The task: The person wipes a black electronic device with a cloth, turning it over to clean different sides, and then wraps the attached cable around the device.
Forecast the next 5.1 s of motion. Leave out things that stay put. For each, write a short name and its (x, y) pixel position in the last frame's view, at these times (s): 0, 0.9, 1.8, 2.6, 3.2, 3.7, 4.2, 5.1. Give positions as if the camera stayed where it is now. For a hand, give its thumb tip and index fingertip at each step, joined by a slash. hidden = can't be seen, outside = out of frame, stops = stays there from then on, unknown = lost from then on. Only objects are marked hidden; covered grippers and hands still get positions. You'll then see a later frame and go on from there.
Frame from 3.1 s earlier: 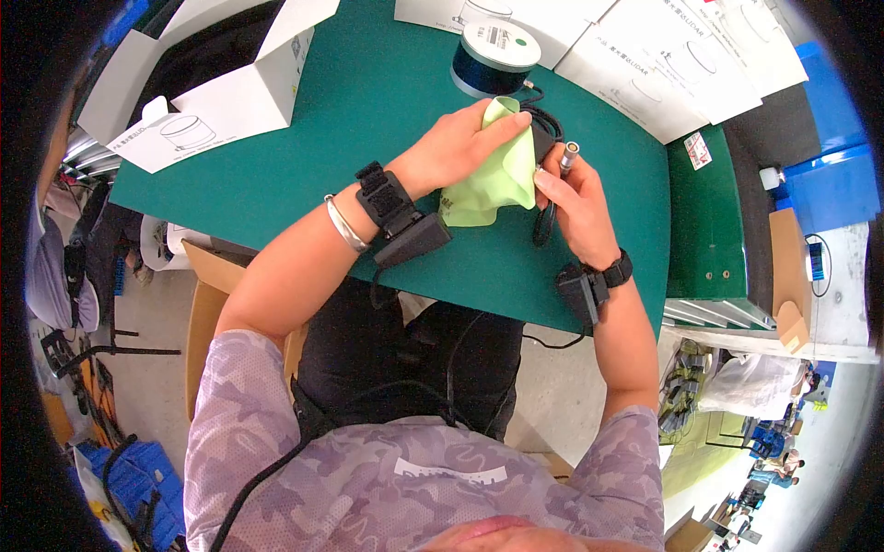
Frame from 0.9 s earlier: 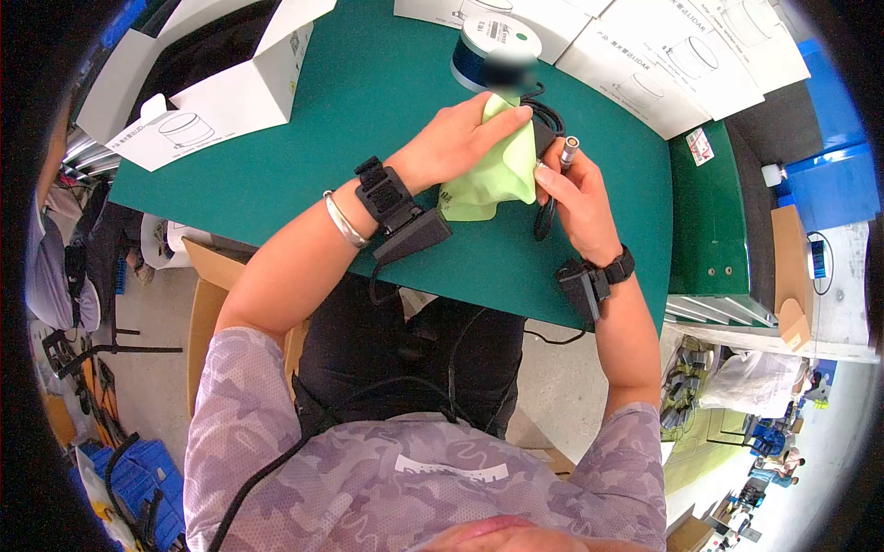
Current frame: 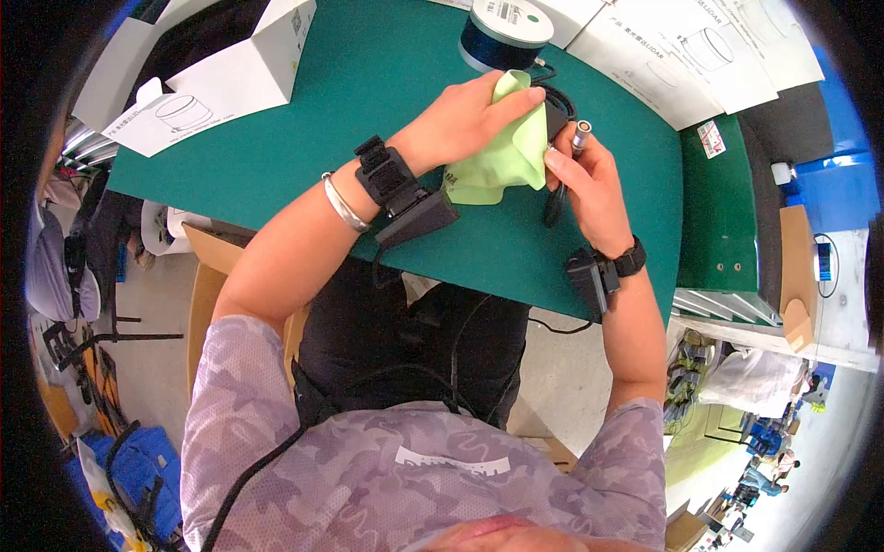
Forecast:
black electronic box with cable: (552, 119) (550, 123) (549, 124) (548, 124) (546, 125) (546, 126) (544, 126) (537, 133)
left hand: (538, 97)/(517, 103) (525, 77)/(526, 114) (532, 84)/(529, 107) (523, 78)/(522, 102) stops
right hand: (548, 152)/(568, 166) (542, 156)/(567, 168) (537, 163)/(565, 172) (537, 162)/(563, 172) (536, 165)/(564, 173) (532, 165)/(557, 172) (531, 167)/(555, 173) (527, 173)/(552, 174)

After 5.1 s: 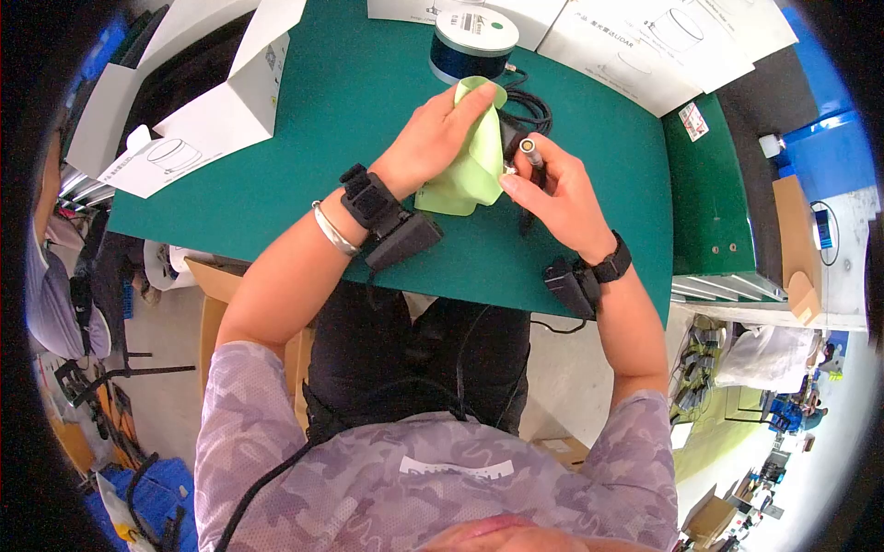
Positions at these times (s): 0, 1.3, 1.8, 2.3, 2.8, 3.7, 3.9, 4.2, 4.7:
light green cloth: (470, 156) (463, 134) (463, 154) (460, 157) (464, 121) (451, 166) (453, 165) (454, 166) (462, 159)
black electronic box with cable: (508, 141) (524, 145) (510, 154) (510, 158) (506, 166) (502, 170) stops
left hand: (489, 91)/(492, 114) (445, 58)/(489, 84) (487, 77)/(522, 105) (506, 96)/(528, 122) (474, 52)/(537, 96) (513, 124)/(539, 127) (515, 122)/(537, 128) (511, 120)/(531, 127) (514, 107)/(536, 120)
right hand: (502, 182)/(527, 179) (576, 156)/(578, 162) (571, 152)/(573, 159) (571, 157)/(574, 162) (570, 168)/(570, 168) (560, 159)/(562, 163) (556, 161)/(559, 163) (553, 163)/(552, 160) (560, 166)/(559, 166)

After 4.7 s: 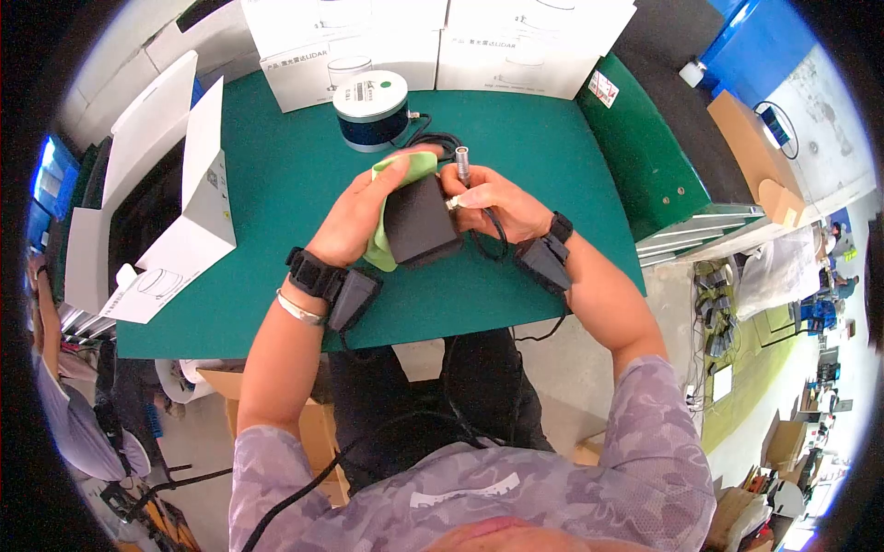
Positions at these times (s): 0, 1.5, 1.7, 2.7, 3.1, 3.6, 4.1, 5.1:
light green cloth: (383, 221) (386, 207) (387, 231) (397, 236) (409, 220) (410, 207) (422, 181) (404, 224)
black electronic box with cable: (421, 221) (422, 213) (423, 216) (428, 187) (435, 197) (442, 171) (444, 165) (431, 166)
left hand: (406, 161)/(436, 161) (389, 148)/(423, 145) (401, 157)/(438, 164) (415, 170)/(431, 149) (434, 187)/(447, 158) (424, 182)/(438, 164) (429, 197)/(437, 184) (395, 156)/(409, 158)
right hand: (462, 196)/(466, 195) (462, 189)/(465, 190) (462, 192)/(460, 193) (471, 165)/(463, 175) (466, 167)/(457, 176) (474, 154)/(471, 167) (471, 158)/(472, 172) (482, 137)/(460, 170)

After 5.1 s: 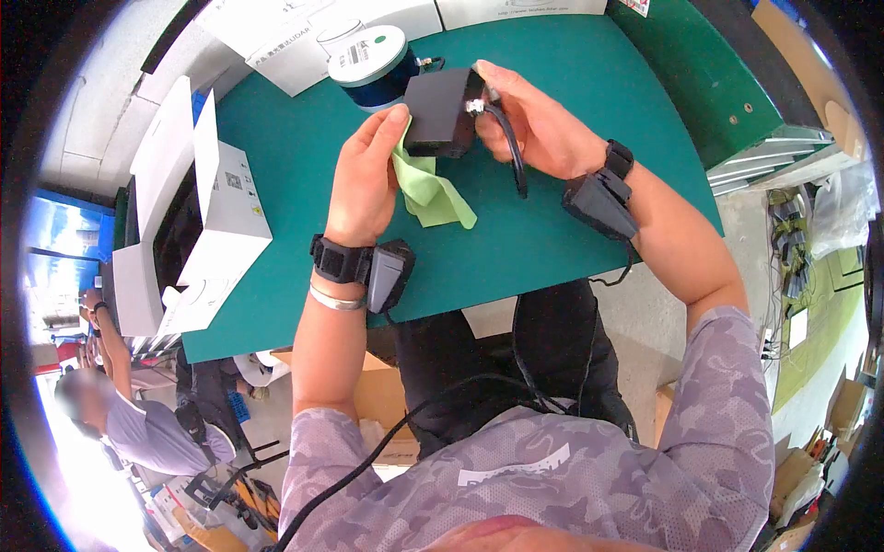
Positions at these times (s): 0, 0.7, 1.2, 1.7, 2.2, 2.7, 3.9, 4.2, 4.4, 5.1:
light green cloth: (428, 182) (413, 191) (419, 202) (407, 172) (407, 155) (422, 169) (427, 165) (421, 160) (415, 158) (422, 162)
black electronic box with cable: (442, 112) (427, 128) (426, 149) (438, 111) (448, 108) (454, 110) (459, 112) (458, 110) stops
left hand: (397, 111)/(419, 108) (416, 159)/(407, 110) (393, 118)/(414, 119) (374, 110)/(386, 108) (376, 109)/(382, 95) (413, 131)/(410, 116) (435, 150)/(429, 120) (424, 141)/(417, 115) (409, 121)/(397, 100) (430, 143)/(409, 114)
right hand: (490, 65)/(477, 109) (475, 95)/(467, 101) (483, 140)/(434, 109) (495, 111)/(456, 81) (494, 110)/(460, 82) (482, 113)/(455, 85) (460, 130)/(455, 92) stops

